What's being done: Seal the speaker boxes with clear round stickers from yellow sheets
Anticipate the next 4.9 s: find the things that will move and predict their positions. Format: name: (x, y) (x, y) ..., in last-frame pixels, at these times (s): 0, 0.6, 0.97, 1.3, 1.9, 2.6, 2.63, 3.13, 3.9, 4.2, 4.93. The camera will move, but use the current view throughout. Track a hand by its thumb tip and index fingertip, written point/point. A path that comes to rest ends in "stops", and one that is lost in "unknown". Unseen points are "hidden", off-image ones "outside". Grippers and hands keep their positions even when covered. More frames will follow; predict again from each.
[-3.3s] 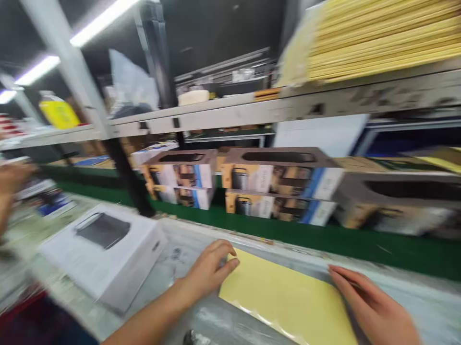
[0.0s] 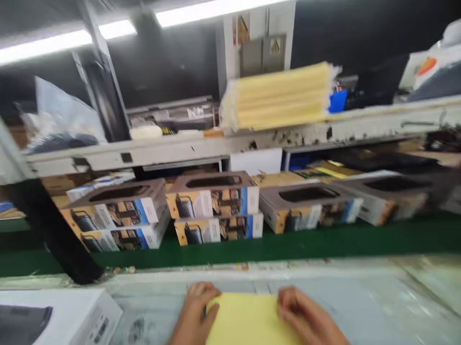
stack of yellow sticker sheets: (249, 324) (255, 338) (257, 338) (257, 341) (257, 341) (255, 341) (256, 341) (268, 333) (261, 336) (251, 336) (268, 337)
left hand: (216, 301)/(222, 295) (224, 296)/(223, 289) (229, 295)/(226, 289) (225, 296)/(224, 288) (225, 294)/(224, 287) (224, 293)/(225, 288) (225, 292)/(225, 288) (222, 296)/(224, 291) (250, 344)/(250, 320) (246, 343)/(254, 317) (257, 333)/(266, 330)
right hand: (275, 300)/(281, 313) (385, 277)/(378, 296) (406, 282)/(387, 303) (402, 282)/(382, 299) (373, 295)/(358, 273) (303, 311)/(312, 306) (304, 309)/(310, 305) (300, 292)/(302, 310) (272, 317)/(269, 325) (273, 325)/(268, 323) (316, 318)/(316, 314)

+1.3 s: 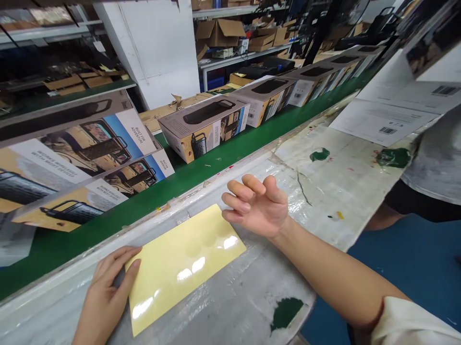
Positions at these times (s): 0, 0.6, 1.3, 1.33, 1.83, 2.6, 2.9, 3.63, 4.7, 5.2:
stack of yellow sticker sheets: (184, 264) (183, 263) (181, 266) (182, 266) (186, 259) (184, 261) (176, 268) (188, 260) (187, 255) (187, 255)
printed speaker box: (205, 127) (205, 127) (205, 127) (205, 127) (205, 127) (205, 127) (205, 127) (205, 127) (187, 127) (182, 133)
clear round sticker: hidden hidden hidden hidden hidden hidden hidden (215, 241) (193, 136) (191, 145)
left hand: (136, 264)/(138, 253) (135, 263)/(138, 253) (132, 264)/(138, 253) (132, 263)/(138, 254) (128, 271)/(135, 258) (164, 291)/(166, 266) (163, 289)/(168, 262) (168, 278)/(179, 266) (192, 148)/(192, 135) (188, 150)/(188, 136)
right hand: (268, 178)/(254, 195) (246, 203)/(238, 181) (198, 243)/(204, 234) (199, 240)/(202, 235) (197, 224)/(202, 234) (185, 249)/(184, 257) (186, 254)/(183, 255) (209, 241)/(210, 235) (198, 135)/(194, 135) (198, 144)/(186, 129)

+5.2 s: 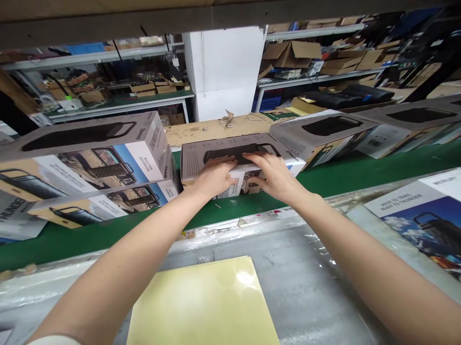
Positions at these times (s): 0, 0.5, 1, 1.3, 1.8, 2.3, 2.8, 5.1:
stack of yellow sticker sheets: (202, 309) (202, 309) (202, 322) (203, 322) (205, 317) (200, 310) (200, 310) (196, 309)
printed speaker box: (238, 165) (225, 177) (210, 200) (210, 200) (210, 200) (207, 180) (205, 175) (195, 199)
clear round sticker: hidden hidden hidden hidden (225, 325) (208, 216) (151, 164) hidden
left hand: (235, 180)/(240, 165) (229, 187)/(243, 173) (202, 298)/(210, 301) (200, 300)/(211, 301) (189, 298)/(211, 303) (165, 173)/(159, 165) (168, 178)/(169, 167) (165, 286)/(171, 265)
right hand: (250, 177)/(242, 159) (237, 170)/(241, 173) (225, 310)/(216, 316) (222, 314)/(213, 317) (228, 329)/(240, 342) (207, 221)/(217, 200) (153, 167)/(153, 160) outside

